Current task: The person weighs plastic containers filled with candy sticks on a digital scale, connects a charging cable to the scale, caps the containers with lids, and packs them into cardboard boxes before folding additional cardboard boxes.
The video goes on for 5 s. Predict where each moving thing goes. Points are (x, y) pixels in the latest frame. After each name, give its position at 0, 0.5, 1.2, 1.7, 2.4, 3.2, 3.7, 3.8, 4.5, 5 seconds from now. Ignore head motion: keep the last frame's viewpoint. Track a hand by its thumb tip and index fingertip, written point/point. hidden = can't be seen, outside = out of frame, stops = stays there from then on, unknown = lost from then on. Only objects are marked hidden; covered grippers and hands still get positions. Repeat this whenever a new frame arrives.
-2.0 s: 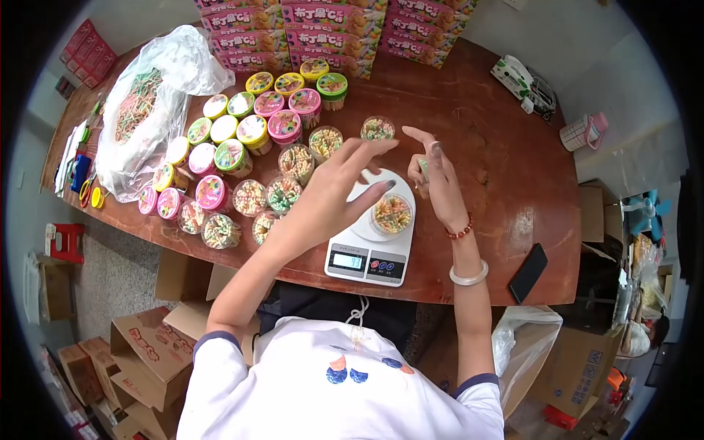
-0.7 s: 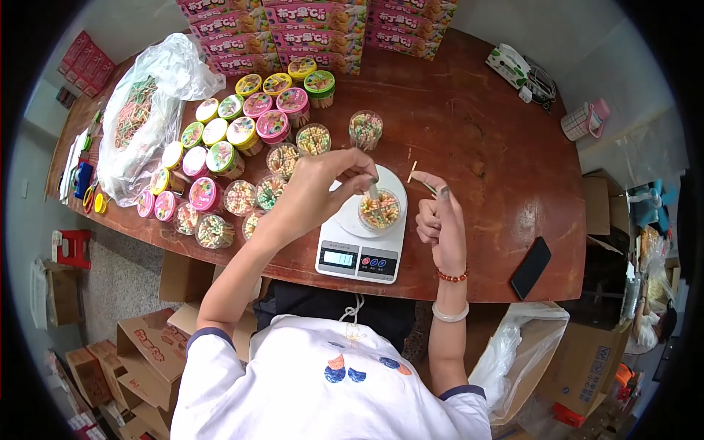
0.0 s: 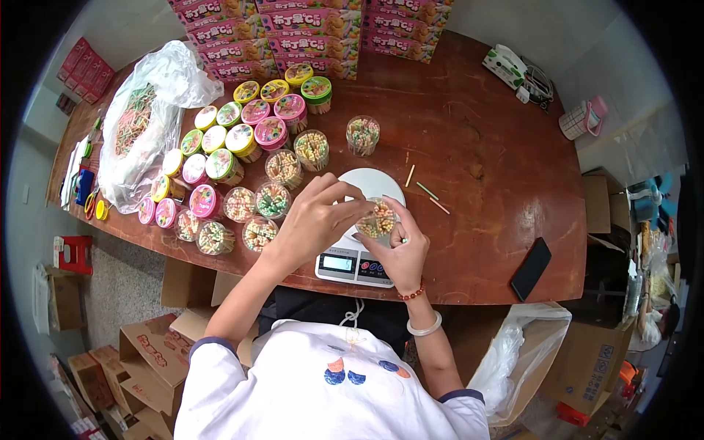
clear cup of candy sticks: (376, 219) (378, 220) (373, 220) (373, 220) (373, 220) (373, 220) (373, 220) (373, 220) (372, 222) (393, 129)
plastic bag of candy sticks: (145, 121) (145, 121) (145, 121) (145, 121) (145, 121) (143, 115) (155, 108) (149, 108) (145, 113) (145, 113)
yellow candy stick: (409, 176) (409, 176) (419, 164) (358, 149) (109, 223) hidden hidden hidden hidden hidden
green candy stick: (427, 190) (427, 190) (427, 190) (420, 188) (355, 166) hidden hidden hidden hidden hidden
left hand: (358, 218)/(368, 207) (357, 234)/(374, 212) (411, 170)/(408, 159) (349, 162)/(361, 154) (112, 221)/(118, 218) (147, 127)/(149, 122) (111, 139)/(113, 129) (95, 142)/(94, 127) (174, 237)/(180, 215) (246, 306)/(250, 289)
right hand: (360, 235)/(386, 198) (360, 234)/(389, 200) (451, 205)/(453, 202) (433, 194)/(434, 197) (395, 159)/(401, 162) (171, 76)/(160, 73) (140, 81)/(119, 72) (154, 78)/(128, 74) (364, 249)/(362, 189) (382, 142)/(404, 107)

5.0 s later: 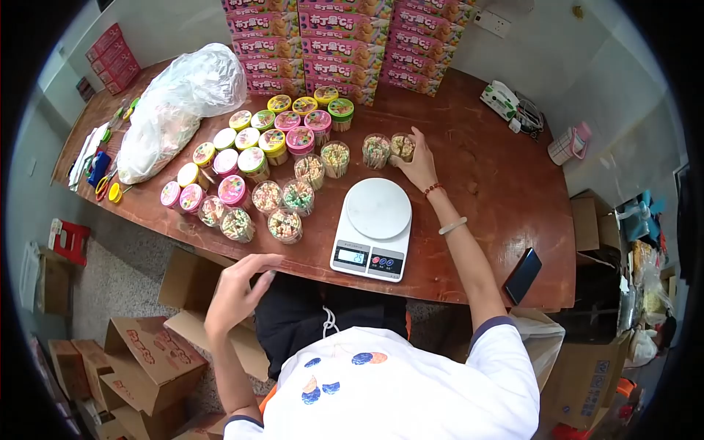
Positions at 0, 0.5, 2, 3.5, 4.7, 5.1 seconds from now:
white digital kitchen scale: (374, 229) (376, 227) (379, 228) (431, 233) (479, 201) (479, 201)
white charger plug: (515, 125) (515, 125) (515, 125) (515, 125) (532, 100) (500, 28)
white charging cable with light-up ends: hidden hidden (531, 114) (531, 114) (549, 98) (528, 73)
left hand: (271, 276)/(278, 259) (341, 257)/(337, 235) (369, 262)/(338, 232) (411, 240)/(412, 224) (537, 105)/(529, 93) (509, 32)/(498, 32)
right hand: (394, 156)/(413, 129) (399, 259)/(416, 235) (470, 271)/(477, 263) (472, 267)/(476, 252) (552, 200)/(561, 200) (550, 201)/(560, 201)

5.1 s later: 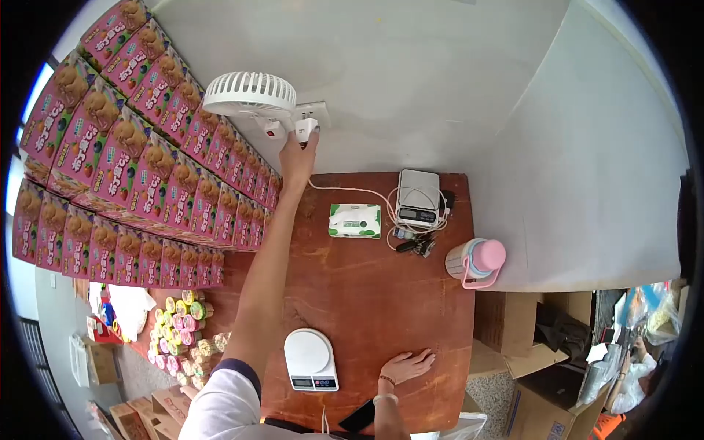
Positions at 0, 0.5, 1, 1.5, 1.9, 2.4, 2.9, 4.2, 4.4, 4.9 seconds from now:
white digital kitchen scale: (311, 360) (311, 360) (311, 360) (311, 360) (311, 360) (311, 360) (303, 366) (261, 419) (262, 424) (247, 401)
white charging cable with light-up ends: (368, 192) (364, 189) (369, 187) (385, 193) (380, 184) (349, 294) (340, 278) (204, 434) (207, 436) (221, 425)
left hand: (317, 133)/(305, 140) (316, 125)/(293, 128) (318, 118)/(297, 123) (381, 177)/(375, 159) (419, 233)/(421, 222) (313, 354)/(321, 342) (281, 362)/(287, 359) (230, 402)/(260, 402) (234, 405)/(264, 414) (210, 405)/(234, 387)
right hand: (412, 352)/(431, 349) (412, 353)/(430, 350) (412, 351)/(431, 348) (413, 352)/(432, 348) (413, 352)/(432, 349) (398, 370)/(389, 362) (323, 364)/(330, 361) outside outside outside

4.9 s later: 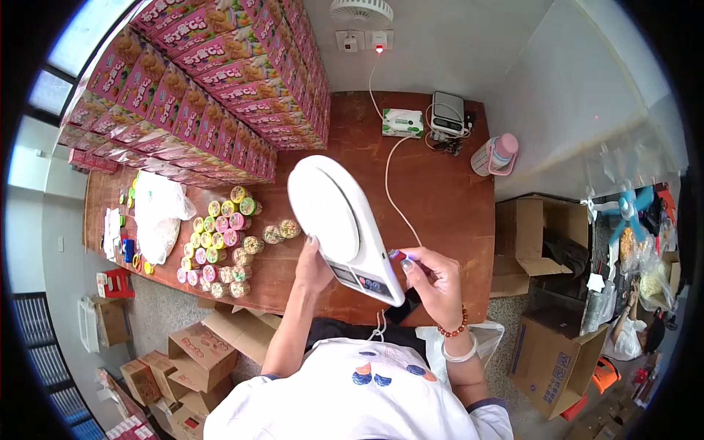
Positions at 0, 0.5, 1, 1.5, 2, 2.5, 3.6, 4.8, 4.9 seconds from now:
white digital kitchen scale: (343, 229) (371, 251) (351, 259) (350, 260) (353, 262) (348, 251) (360, 243) (343, 236) (341, 239)
white charging cable with light-up ends: (388, 161) (401, 131) (423, 136) (428, 142) (431, 144) (436, 146) (434, 144) (420, 153) (432, 152)
left hand: (307, 234)/(327, 221) (341, 246)/(332, 209) (316, 241)/(334, 232) (322, 244)/(349, 238) (329, 244)/(353, 239) (317, 240)/(321, 224) (303, 239)/(343, 235) (305, 230)/(328, 250) (305, 231)/(328, 250)
right hand: (403, 262)/(397, 256) (405, 233)/(390, 229) (421, 247)/(417, 253) (412, 276)/(402, 266) (413, 279)/(401, 267) (423, 270)/(414, 265) (437, 256)/(433, 247) (514, 255)/(506, 231) (541, 271)/(539, 261)

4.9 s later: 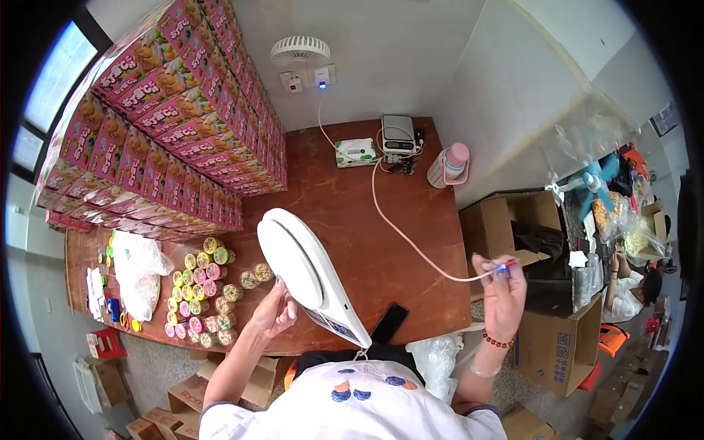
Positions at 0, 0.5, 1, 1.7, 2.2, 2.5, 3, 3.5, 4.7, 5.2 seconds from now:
white charging cable with light-up ends: (373, 185) (447, 150) (291, 198) (313, 205) (359, 188) (325, 208) (317, 218) (345, 200) (360, 195) (358, 193)
right hand: (500, 270)/(496, 262) (571, 206)/(576, 216) (392, 277)/(382, 261) (389, 291)/(367, 288) (343, 312)/(333, 299) (342, 313)/(331, 303) (355, 318)/(346, 311) (354, 311)/(346, 302) (370, 301)/(365, 290) (374, 296)/(369, 286)

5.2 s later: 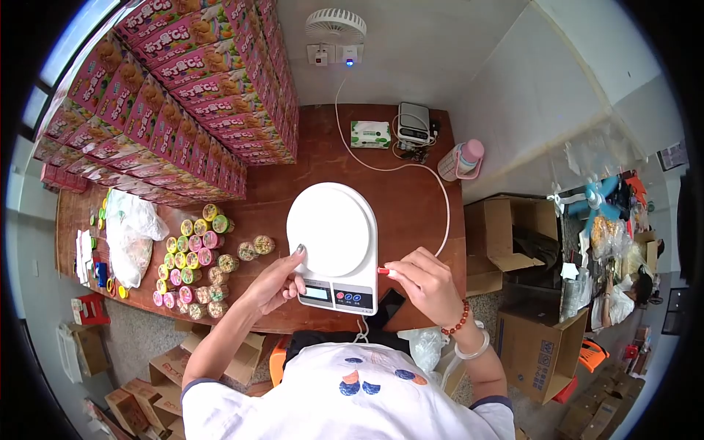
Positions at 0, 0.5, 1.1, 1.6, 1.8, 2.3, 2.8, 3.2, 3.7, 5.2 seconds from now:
white digital kitchen scale: (333, 247) (334, 245) (348, 254) (351, 247) (351, 245) (348, 243) (343, 245) (345, 257) (354, 232) (331, 163)
white charging cable with light-up ends: (392, 168) (387, 171) (386, 176) (392, 175) (392, 176) (392, 176) (390, 177) (390, 182) (382, 171) (366, 144)
left hand: (298, 247)/(308, 268) (301, 244)/(308, 264) (311, 272)/(314, 283) (311, 250)/(317, 247) (310, 247)/(316, 245) (303, 252)/(314, 245) (295, 251)/(302, 245) (303, 245)/(312, 254) (315, 237)/(323, 236) (332, 178)/(335, 193)
right hand: (395, 275)/(393, 264) (391, 273)/(389, 262) (408, 271)/(404, 262) (409, 271)/(409, 260) (410, 269)/(410, 259) (410, 267)/(409, 255) (406, 272)/(405, 258) (409, 272)/(408, 258) (412, 244)/(409, 228) (404, 281)/(404, 279)

